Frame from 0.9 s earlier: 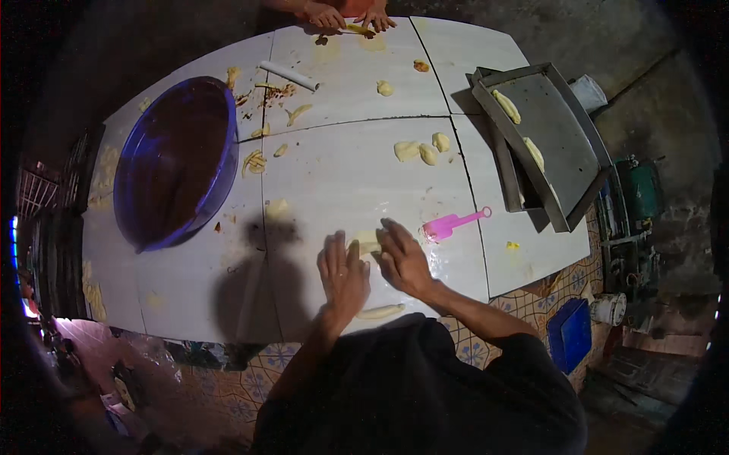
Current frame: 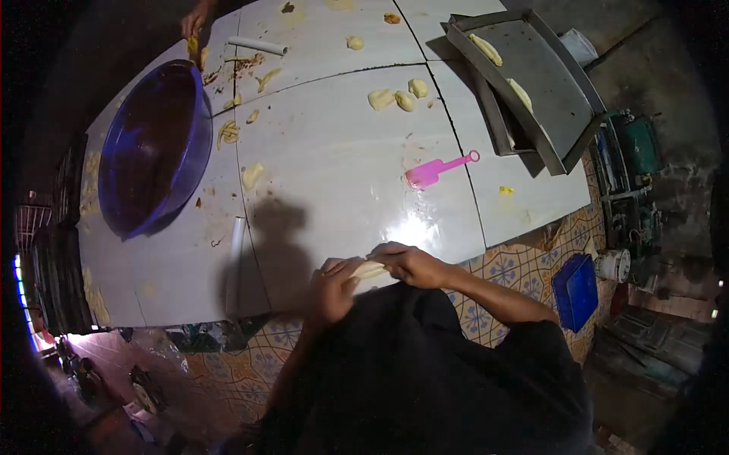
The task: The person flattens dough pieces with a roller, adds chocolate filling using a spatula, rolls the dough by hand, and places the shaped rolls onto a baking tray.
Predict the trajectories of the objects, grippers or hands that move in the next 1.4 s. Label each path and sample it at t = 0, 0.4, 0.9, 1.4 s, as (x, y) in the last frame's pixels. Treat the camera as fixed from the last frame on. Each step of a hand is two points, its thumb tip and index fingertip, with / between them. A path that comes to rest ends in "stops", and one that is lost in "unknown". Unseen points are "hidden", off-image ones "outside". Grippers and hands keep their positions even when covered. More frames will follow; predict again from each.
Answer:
pale dough roll: (368, 267) (355, 264) (476, 191) (560, 131)
pale dough roll: (372, 275) (360, 273) (471, 197) (556, 134)
left hand: (355, 277)/(358, 255) (346, 282)/(337, 258) (332, 228)/(325, 204) (290, 263)/(282, 251)
right hand: (389, 264)/(371, 249) (374, 281)/(359, 249) (480, 174)/(461, 171) (572, 144)/(578, 127)

